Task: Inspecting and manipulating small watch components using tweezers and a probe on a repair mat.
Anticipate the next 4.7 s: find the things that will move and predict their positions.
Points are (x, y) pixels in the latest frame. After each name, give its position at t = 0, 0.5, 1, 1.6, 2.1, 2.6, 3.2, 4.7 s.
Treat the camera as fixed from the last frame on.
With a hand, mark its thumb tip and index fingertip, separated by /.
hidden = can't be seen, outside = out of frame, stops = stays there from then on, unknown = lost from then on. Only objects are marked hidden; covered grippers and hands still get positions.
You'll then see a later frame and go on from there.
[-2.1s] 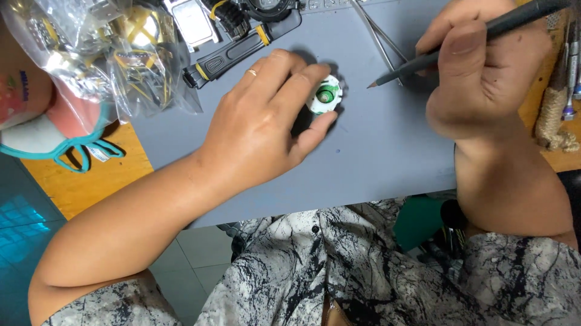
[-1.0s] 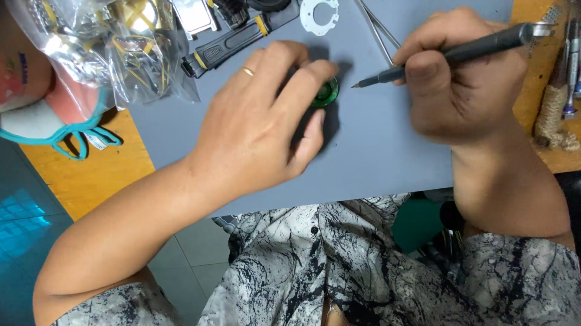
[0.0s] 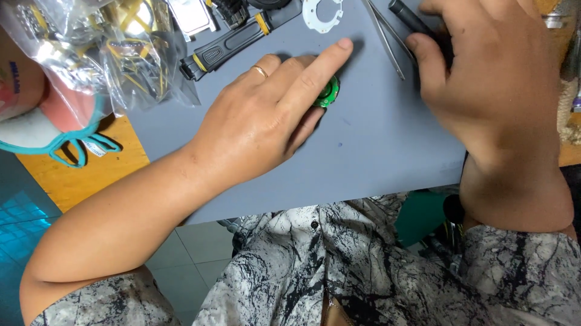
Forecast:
black precision probe: (427, 32) (397, 37) (397, 37) (397, 37) (397, 37) (397, 37) (397, 37) hidden
steel tweezers: (388, 36) (365, 39) (387, 61) (371, 78) (371, 82) (373, 81) (379, 76) (375, 40)
left hand: (320, 101)/(340, 48) (320, 103)/(338, 53) (326, 108)/(332, 63) (328, 109)/(325, 74) (329, 110)/(327, 70) (329, 110)/(327, 75) (325, 103)/(322, 66) (325, 101)/(328, 39)
right hand: (417, 32)/(429, 22) (381, 73)/(387, 48) (356, 74)/(366, 56) (348, 79)/(352, 74) (346, 80)/(352, 76) (347, 77)/(353, 74) (352, 80)/(359, 74) (368, 43)/(367, 39)

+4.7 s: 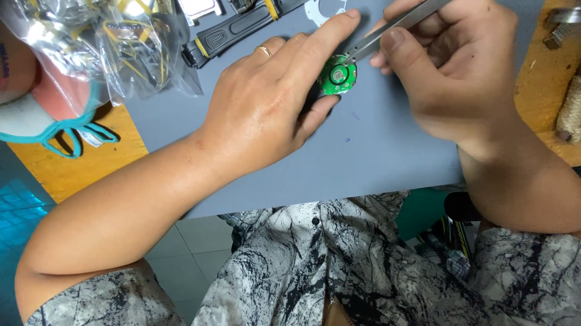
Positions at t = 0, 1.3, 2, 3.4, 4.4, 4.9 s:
round green circuit board: (339, 75) (337, 80) (338, 80) (355, 1) (331, 13) (331, 13)
steel tweezers: (399, 24) (397, 28) (394, 32) hidden (405, 35) (395, 42)
left hand: (337, 92)/(346, 23) (329, 98)/(349, 30) (329, 95)/(349, 30) (367, 198)/(388, 199) (362, 222)/(382, 203) (325, 125)/(356, 95)
right hand: (388, 29)/(386, 25) (392, 26)/(386, 23) (381, 36)/(378, 32) outside (384, 46)/(388, 23) (369, 50)/(366, 34)

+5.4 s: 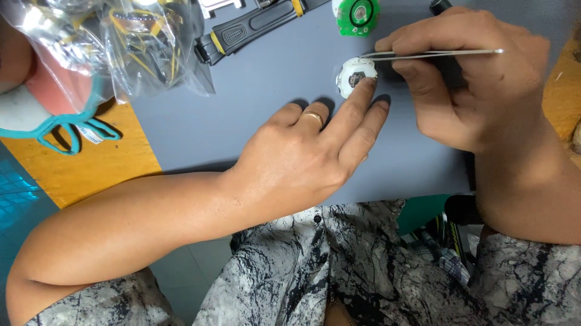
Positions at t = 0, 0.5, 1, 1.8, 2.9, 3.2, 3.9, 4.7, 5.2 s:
steel tweezers: (431, 54) (437, 47) (434, 50) (431, 56) (421, 71) (422, 76) (420, 90) hidden hidden
left hand: (348, 132)/(380, 102) (348, 131)/(381, 102) (351, 134)/(381, 104) (370, 147)/(382, 107) (361, 99)/(344, 63) (363, 102)/(349, 62) (361, 103)/(346, 67) (364, 104)/(350, 71) (364, 101)/(350, 66)
right hand: (398, 59)/(399, 43) (405, 56)/(394, 44) (403, 58)/(393, 46) (403, 65)/(396, 46) (397, 77)/(392, 65) (398, 81)/(390, 72) (389, 84)/(383, 78) unknown

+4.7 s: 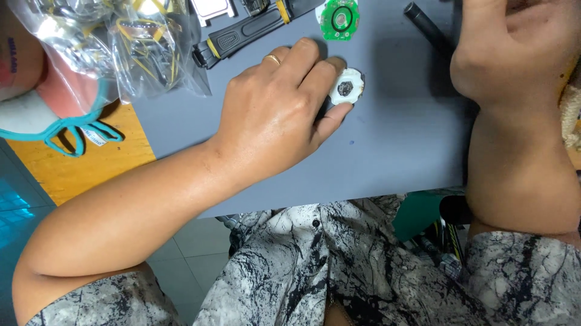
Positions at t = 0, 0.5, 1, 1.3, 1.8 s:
round white watch module: (346, 88) (345, 85) (334, 75) stops
steel tweezers: hidden hidden (460, 18) (419, 49) (400, 63)
left hand: (348, 101)/(332, 70) (347, 97)/(332, 65) (341, 90)/(307, 68) (346, 90)/(303, 71) (346, 91)/(298, 74)

